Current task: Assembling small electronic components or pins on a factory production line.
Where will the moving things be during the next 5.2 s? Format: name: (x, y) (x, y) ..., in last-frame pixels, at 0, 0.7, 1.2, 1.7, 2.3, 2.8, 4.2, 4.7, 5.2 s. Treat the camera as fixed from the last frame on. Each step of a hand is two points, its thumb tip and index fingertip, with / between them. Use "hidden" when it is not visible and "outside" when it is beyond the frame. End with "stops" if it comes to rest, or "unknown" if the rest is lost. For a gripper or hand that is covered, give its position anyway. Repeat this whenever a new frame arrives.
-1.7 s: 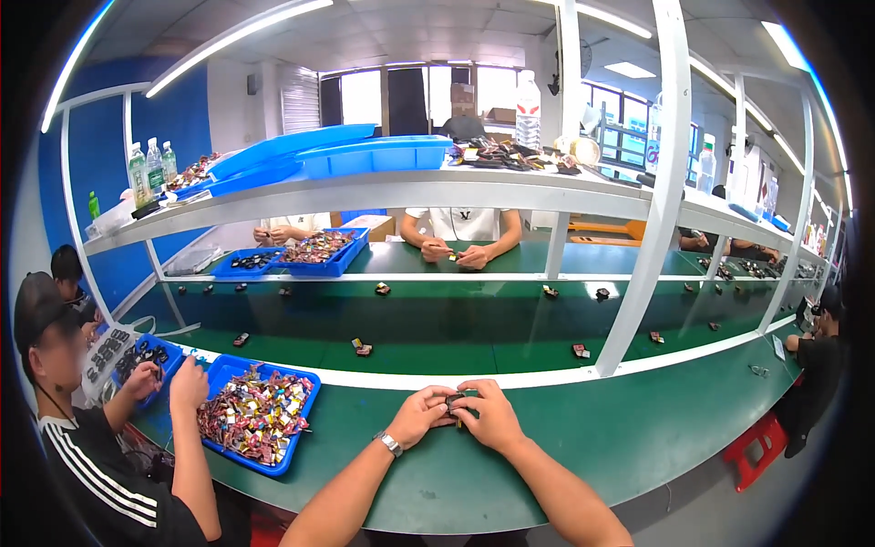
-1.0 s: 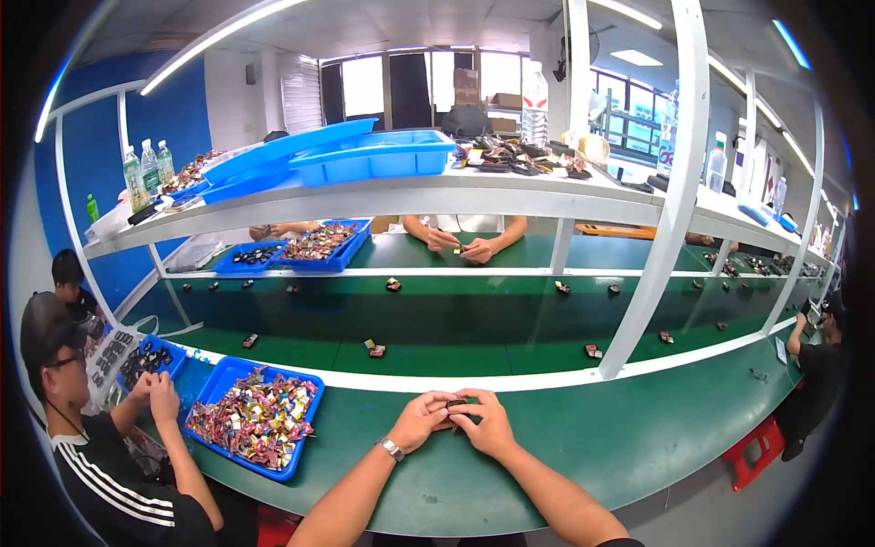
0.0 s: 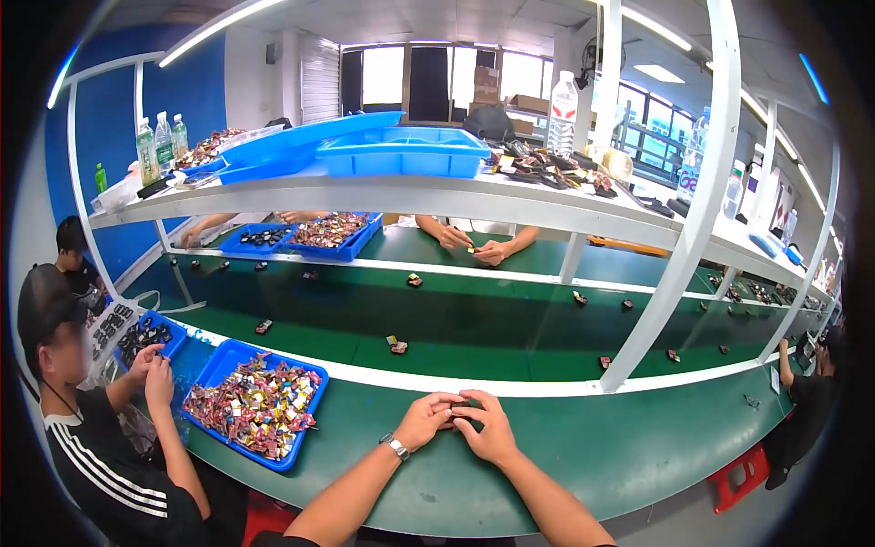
small black electronic module with circuit board and battery: (457, 410) (437, 404) (441, 405) (455, 405) (468, 405) (485, 406) (464, 378) (471, 384) (512, 357)
left hand: (450, 412)/(459, 399) (454, 413)/(464, 400) (454, 413)/(463, 401) (454, 413)/(462, 402) (452, 413)/(460, 402) (450, 410)/(454, 403) (439, 401)/(443, 393) (438, 401)/(439, 395) (427, 390)/(429, 387)
right hand: (459, 421)/(455, 412) (465, 414)/(466, 408) (465, 413)/(466, 406) (463, 414)/(466, 408) (460, 415)/(464, 408) (457, 416)/(462, 402) (457, 400)/(462, 393) (452, 405)/(457, 397) (510, 357)/(514, 355)

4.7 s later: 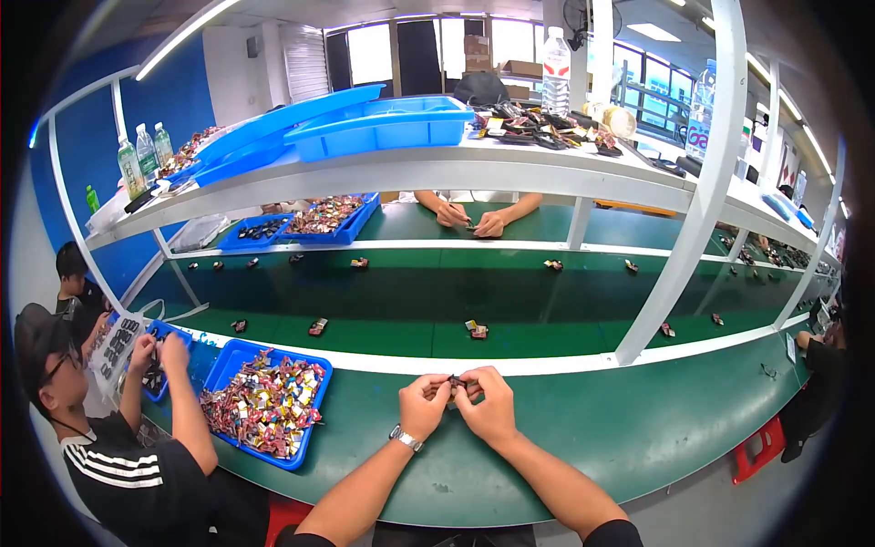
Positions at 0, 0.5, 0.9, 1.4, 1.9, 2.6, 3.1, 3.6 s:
small black electronic module with circuit board and battery: (459, 387) (512, 346) (546, 346) stops
small black electronic module with circuit board and battery: (477, 330) (477, 330) (485, 337) (444, 413) (459, 402) (455, 402) (463, 399) (478, 403)
left hand: (446, 383)/(447, 377) (435, 372)/(437, 369) (430, 371)/(434, 374) (433, 370)/(447, 376) (450, 387)/(460, 377) (452, 390)/(460, 379) stops
right hand: (460, 387)/(464, 380) (520, 332)/(524, 329) (487, 338)/(505, 328) (463, 404)/(462, 371) (460, 394)/(463, 379) (467, 401)/(464, 395) stops

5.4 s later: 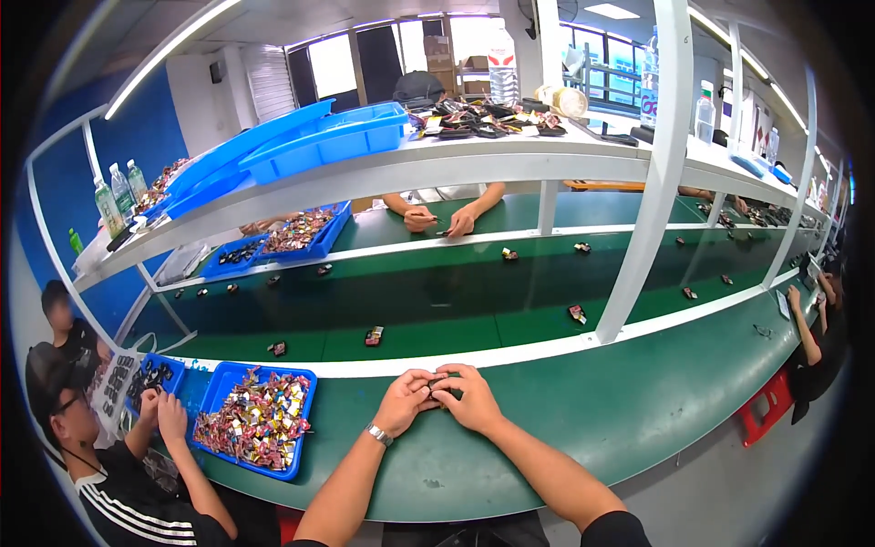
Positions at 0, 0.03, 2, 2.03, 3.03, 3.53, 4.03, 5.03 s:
small black electronic module with circuit board and battery: (435, 387) (435, 387) (438, 387) (435, 387) (439, 390) (444, 386) (489, 328) (551, 314)
small black electronic module with circuit board and battery: (373, 335) (373, 335) (373, 335) (373, 335) (373, 335) (373, 335) (373, 335) (391, 414)
right hand: (439, 395)/(437, 388) (438, 395)/(436, 389) (436, 392)/(435, 385) (436, 392)/(435, 384) (440, 385)/(441, 377) (442, 384)/(442, 376) (498, 321)/(506, 310) (456, 395)/(451, 383)

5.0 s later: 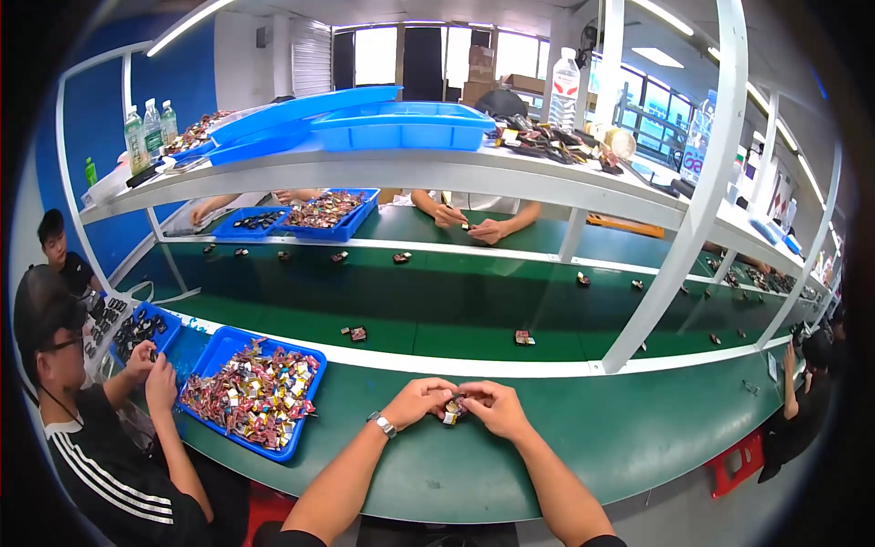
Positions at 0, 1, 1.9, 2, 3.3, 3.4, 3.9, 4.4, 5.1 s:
small black electronic module with circuit board and battery: (453, 408) (466, 393) (470, 394) (469, 395) (477, 393) (479, 389) (482, 393) (477, 392) (467, 392)
right hand: (466, 401)/(463, 389) (462, 401)/(458, 394) (464, 402)/(463, 396) (462, 401)/(462, 395) (451, 404)/(451, 396) stops

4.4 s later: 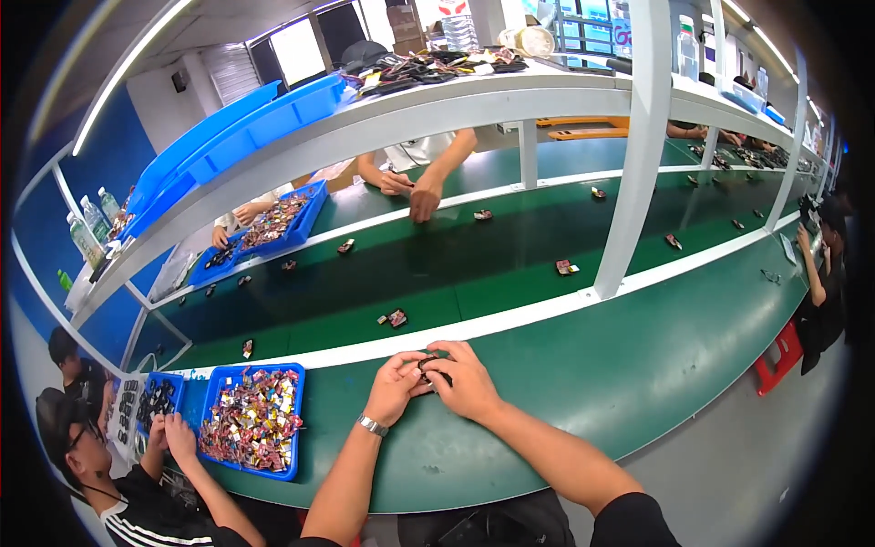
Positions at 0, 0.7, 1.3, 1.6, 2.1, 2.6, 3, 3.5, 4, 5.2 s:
small black electronic module with circuit board and battery: (428, 371) (423, 371) (424, 370) (426, 374) (432, 375) (476, 311) (495, 297) (518, 279) stops
small black electronic module with circuit board and battery: (395, 319) (395, 319) (395, 319) (395, 319) (395, 319) (395, 319) (395, 319) (363, 379) (344, 391) (393, 374)
left hand: (419, 370)/(424, 357) (418, 369)/(425, 357) (421, 369)/(426, 357) (423, 366)/(425, 358) (427, 373)/(427, 358) (403, 362)/(406, 353) (415, 363)/(419, 359) (401, 351)/(410, 351) (419, 365)/(427, 349) (423, 372)/(427, 357)
right hand: (431, 375)/(425, 367) (433, 375)/(427, 366) (437, 373)/(431, 365) (434, 369)/(433, 361) (435, 365)/(436, 350) (482, 306)/(484, 298) (463, 297)/(478, 276) (450, 365)/(451, 332) (439, 378)/(426, 359) (436, 377)/(435, 372)

